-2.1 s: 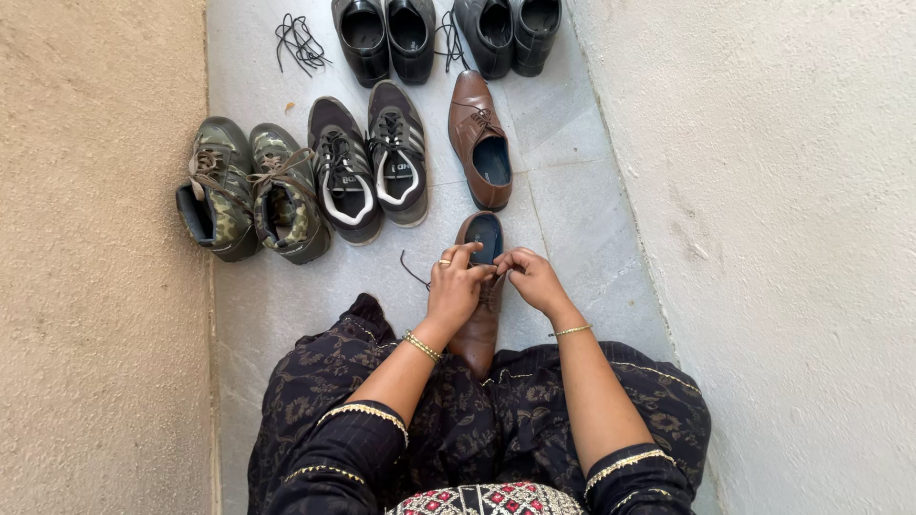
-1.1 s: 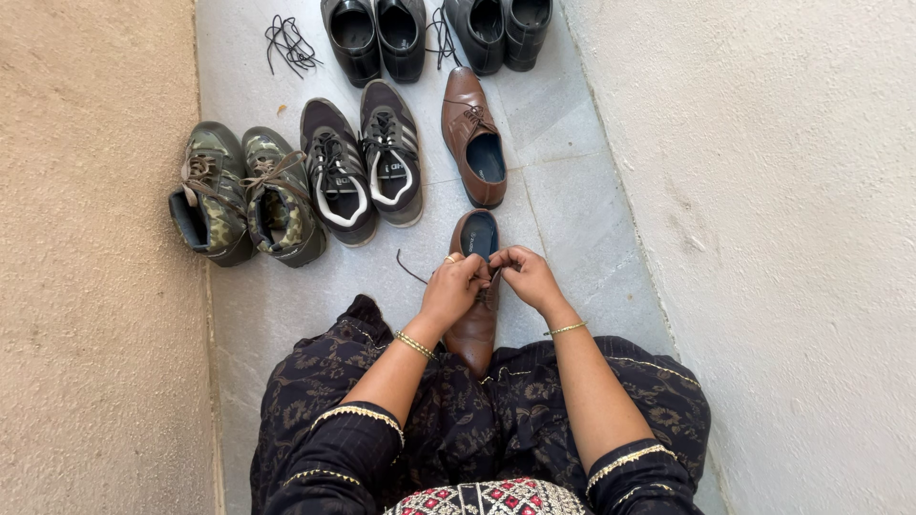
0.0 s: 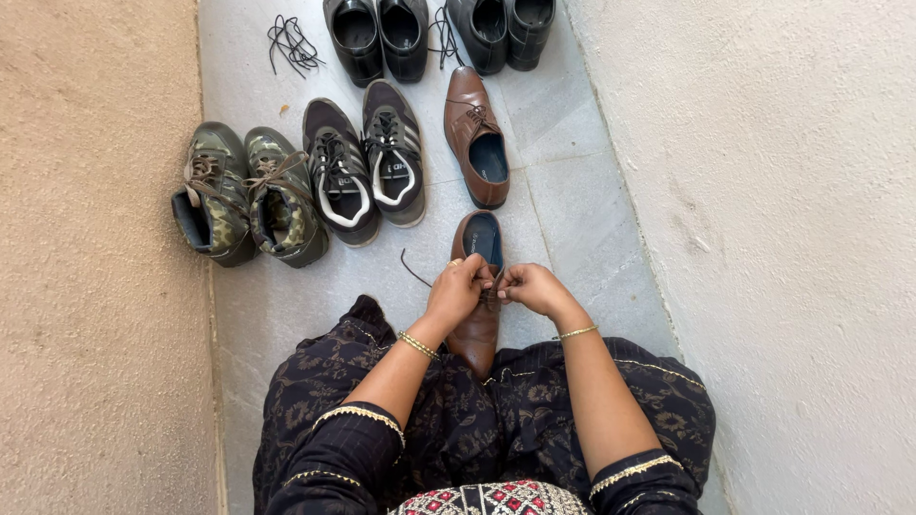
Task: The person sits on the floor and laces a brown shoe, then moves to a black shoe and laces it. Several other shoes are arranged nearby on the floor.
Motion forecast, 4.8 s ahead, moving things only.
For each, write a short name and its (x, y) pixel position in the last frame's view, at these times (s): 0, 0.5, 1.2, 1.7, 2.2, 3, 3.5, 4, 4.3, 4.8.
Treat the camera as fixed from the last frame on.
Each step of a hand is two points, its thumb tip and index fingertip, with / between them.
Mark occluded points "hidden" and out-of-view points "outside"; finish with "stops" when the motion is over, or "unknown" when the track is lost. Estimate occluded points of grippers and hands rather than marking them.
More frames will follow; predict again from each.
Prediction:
brown shoelace: (490, 286) (488, 287) (508, 278) (473, 283) stops
left hand: (483, 281)/(480, 276) (489, 282)/(489, 270) (456, 276)/(478, 261) (457, 279)/(466, 271) (460, 284)/(468, 276) (467, 295)/(462, 290) (468, 291)/(466, 290) (466, 293)/(467, 290) (469, 293)/(466, 290) (467, 277)/(469, 287)
right hand: (501, 294)/(502, 294) (497, 288)/(499, 292) (627, 232)/(625, 236) (477, 277)/(475, 273) (479, 273)/(478, 268) (476, 276)/(476, 270) (487, 284)/(479, 273) (483, 277)/(481, 270) stops

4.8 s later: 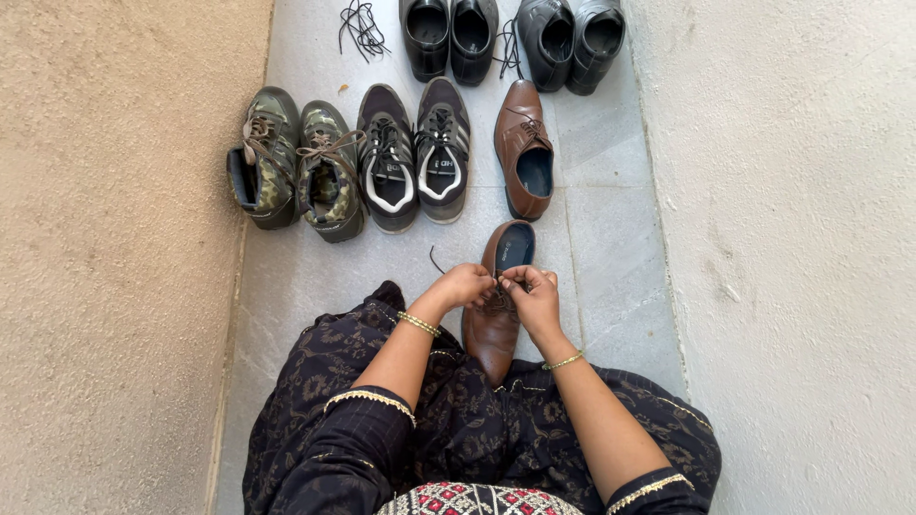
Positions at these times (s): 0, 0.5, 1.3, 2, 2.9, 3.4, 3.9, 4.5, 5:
left hand: (494, 280)/(493, 289) (492, 278)/(491, 289) (416, 219)/(411, 234) (475, 292)/(476, 305) (459, 220)/(431, 189) (510, 292)/(522, 242) (513, 268)/(518, 258) (513, 280)/(514, 275) (511, 277)/(509, 277)
right hand: (505, 283)/(506, 277) (504, 285)/(504, 279) (511, 281)/(509, 270) (516, 276)/(512, 269) (520, 274)/(514, 265) (520, 273)/(512, 270) (511, 275)/(510, 274) (523, 290)/(523, 284) (529, 287)/(529, 284)

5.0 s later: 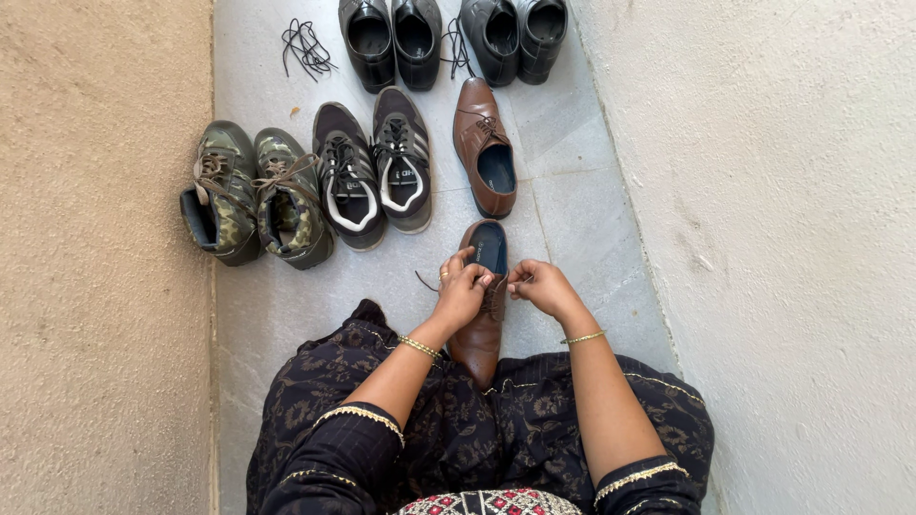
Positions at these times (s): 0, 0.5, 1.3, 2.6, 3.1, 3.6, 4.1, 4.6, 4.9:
right hand: (510, 285)/(510, 283) (509, 289)/(510, 287) (499, 290)/(502, 288) (496, 288)/(498, 285) (498, 286)/(498, 282) (498, 291)/(497, 284) (498, 290)/(496, 283) (499, 289)/(496, 283) (498, 300)/(503, 291)

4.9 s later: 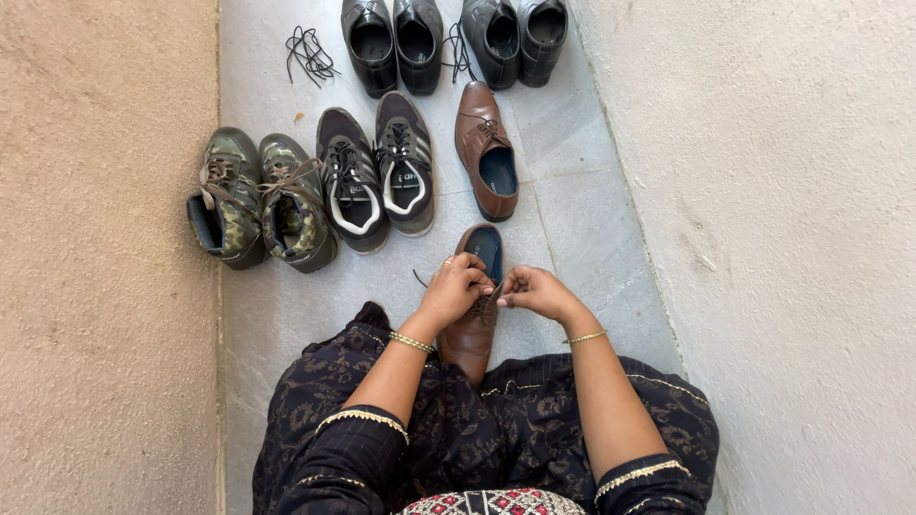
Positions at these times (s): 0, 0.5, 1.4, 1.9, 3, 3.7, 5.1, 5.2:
brown shoelace: (490, 296) (491, 289) (471, 291) (480, 293) (476, 287) (481, 284) (480, 293) (479, 293)
left hand: (487, 289)/(487, 286) (481, 273)/(485, 276) (446, 283)/(447, 290) (475, 292)/(482, 286) (474, 280)/(475, 288) (467, 301)/(457, 303) (472, 288)/(460, 281) (474, 288)/(461, 284)
right hand: (499, 300)/(504, 291) (530, 279)/(525, 280) (496, 286)/(507, 287) (492, 314)/(494, 310) (487, 282)/(491, 271) (522, 257)/(529, 258) (487, 291)/(493, 291) (485, 292)/(492, 291)

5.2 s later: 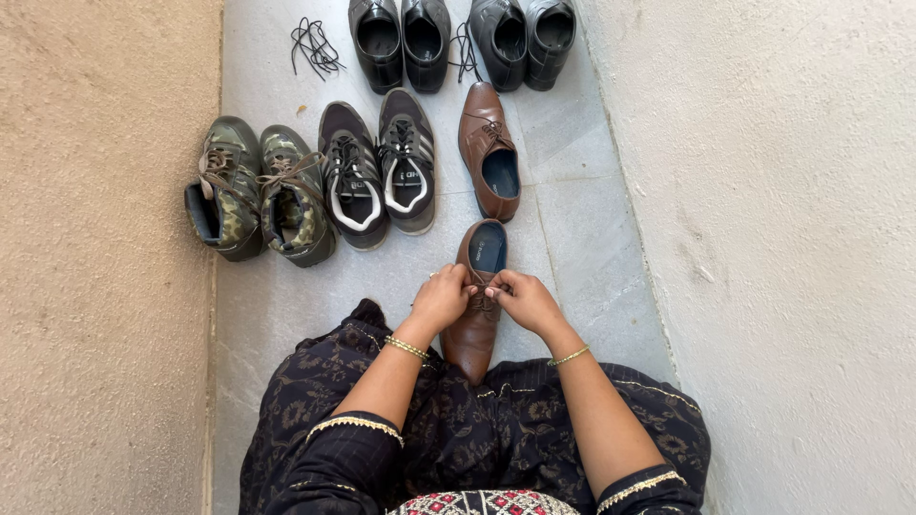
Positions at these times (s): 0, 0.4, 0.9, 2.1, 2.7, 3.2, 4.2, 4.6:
left hand: (475, 288)/(463, 284) (465, 278)/(455, 273) (474, 271)/(471, 283) (483, 280)/(486, 267) (488, 283)/(480, 283) (482, 277)/(477, 274) (474, 267)/(471, 271) (472, 264)/(466, 269)
right hand: (487, 292)/(494, 291) (493, 286)/(504, 286) (504, 287)/(499, 287) (487, 288)/(480, 275) (492, 278)/(491, 273) (490, 282)/(490, 281) (482, 291)/(492, 277) (493, 293)/(499, 291)

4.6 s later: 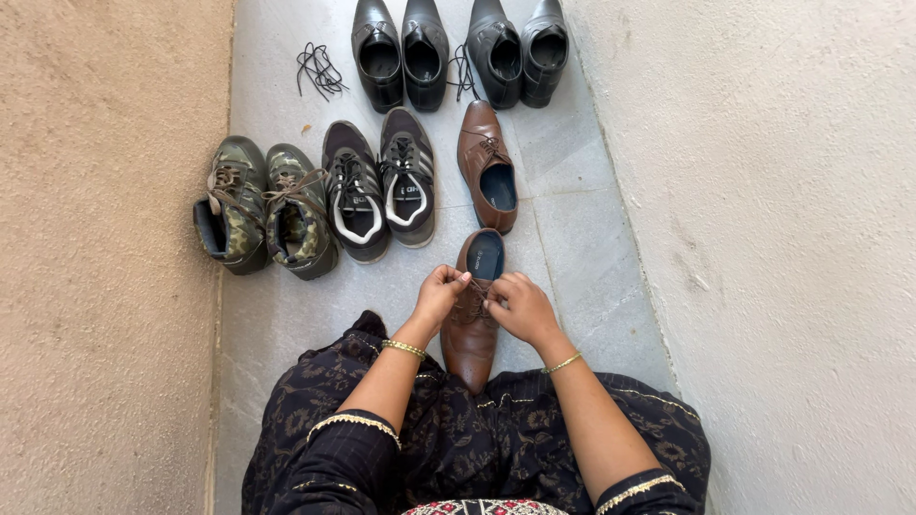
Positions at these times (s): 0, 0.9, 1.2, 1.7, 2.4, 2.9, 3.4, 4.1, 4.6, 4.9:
brown leather dress shoe: (472, 310) (464, 310) (467, 307) (475, 305) (480, 310) (567, 322) (575, 234) (557, 174) (604, 186) (608, 179)
brown leather dress shoe: (487, 166) (487, 166) (487, 166) (487, 166) (487, 166) (487, 166) (487, 166) (511, 161) (560, 184) (563, 184)
brown shoelace: (475, 293) (470, 300) (475, 291) (482, 287) (486, 294) (585, 318) (582, 231) (565, 171) (615, 182) (618, 177)
left hand: (471, 274)/(465, 279) (442, 254)/(439, 264) (465, 263)/(454, 272) (472, 275)/(466, 278) (460, 269)/(446, 257) (462, 286)/(447, 273) (506, 299)/(493, 283) (508, 302)/(498, 284) (509, 307)/(498, 290) (504, 312)/(492, 290)
right hand: (490, 302)/(496, 300) (506, 305)/(511, 295) (488, 288)/(482, 271) (499, 269)/(503, 271) (508, 296)/(499, 278) (593, 334)/(606, 321) (570, 248)/(582, 250) (545, 203)/(559, 195) (594, 219)/(604, 212) (597, 201)/(618, 198)

